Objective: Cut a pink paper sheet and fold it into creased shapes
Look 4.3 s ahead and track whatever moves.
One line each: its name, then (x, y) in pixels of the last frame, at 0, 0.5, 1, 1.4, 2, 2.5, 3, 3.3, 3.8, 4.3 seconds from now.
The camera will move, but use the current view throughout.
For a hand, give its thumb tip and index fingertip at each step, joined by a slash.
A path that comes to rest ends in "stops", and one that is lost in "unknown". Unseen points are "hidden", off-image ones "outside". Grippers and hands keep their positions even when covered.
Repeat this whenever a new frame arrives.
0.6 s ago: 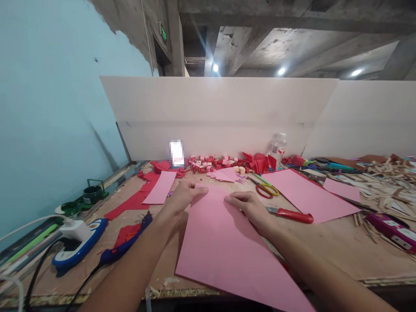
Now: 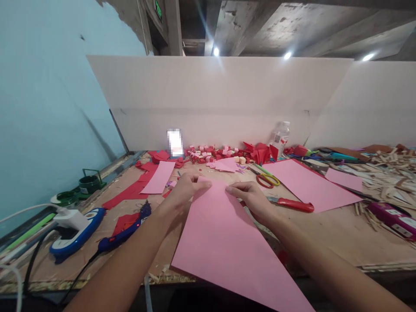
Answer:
large pink paper sheet: (224, 238) (224, 238) (226, 211) (227, 212) (227, 213) (233, 207) (230, 206) (228, 205) (237, 199) (234, 196)
left hand: (214, 184)/(211, 187) (215, 182)/(208, 187) (213, 181)/(208, 184) (209, 184)/(206, 186) (211, 183)/(210, 183) (214, 184)/(210, 184) (212, 183)/(210, 180) (213, 184)/(210, 182) (210, 179)/(209, 180) (205, 178)/(201, 177)
right hand: (223, 188)/(226, 198) (227, 185)/(227, 195) (227, 191)/(229, 197) (226, 195)/(229, 200) (224, 198)/(229, 203) (229, 192)/(233, 195) (228, 196)/(236, 199) (225, 194)/(230, 198) (230, 186)/(234, 193) (231, 194)/(234, 195)

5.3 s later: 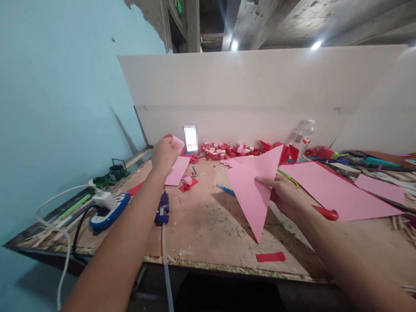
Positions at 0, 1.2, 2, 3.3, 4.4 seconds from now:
large pink paper sheet: (254, 184) (256, 183) (255, 185) (249, 192) (247, 208)
pink paper offcut strip: (177, 144) (181, 170) stops
blue hot glue gun: (162, 210) (162, 210) (156, 215) (145, 197) (145, 197)
small pink paper cube: (187, 181) (192, 182) (202, 173) stops
left hand: (182, 148)/(178, 145) (196, 191)/(196, 184) (153, 213)/(152, 210) (232, 196)/(231, 198) (217, 189)/(207, 172)
right hand: (253, 180)/(255, 177) (255, 179)/(259, 176) (255, 180)/(257, 178) (250, 178)/(245, 181) (267, 206)/(262, 199)

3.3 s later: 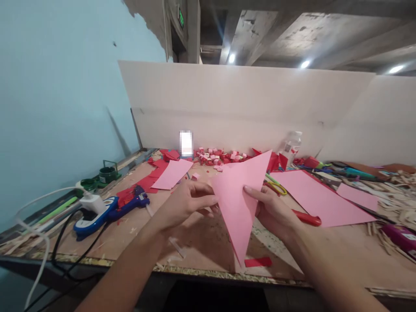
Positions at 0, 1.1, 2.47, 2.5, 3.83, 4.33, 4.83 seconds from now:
large pink paper sheet: (239, 198) (237, 213) (228, 270) (230, 270) (236, 277) (234, 281) (231, 283)
left hand: (224, 200)/(222, 203) (210, 193)/(201, 177) (222, 238)/(225, 215) (226, 244)/(232, 220) (222, 231)/(228, 251) (217, 235)/(222, 257) (213, 245)/(221, 263)
right hand: (241, 184)/(236, 186) (256, 211)/(252, 205) unknown

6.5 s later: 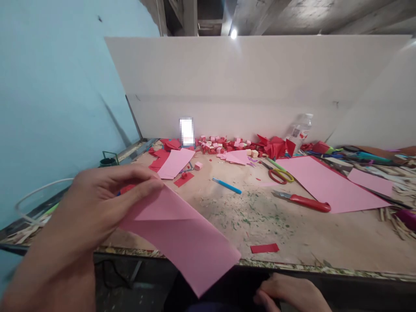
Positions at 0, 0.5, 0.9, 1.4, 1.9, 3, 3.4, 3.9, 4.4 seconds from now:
large pink paper sheet: (182, 230) (202, 260) (180, 207) (214, 201) (230, 209) (237, 240) (242, 249) (220, 239) (232, 232)
left hand: (166, 183)/(159, 195) (205, 202)/(199, 219) (170, 169)/(165, 179) (217, 145)/(214, 152) (222, 210)/(221, 230) (261, 280)/(256, 234) (247, 260)/(247, 221) (183, 223)/(173, 187) (228, 279)/(252, 265)

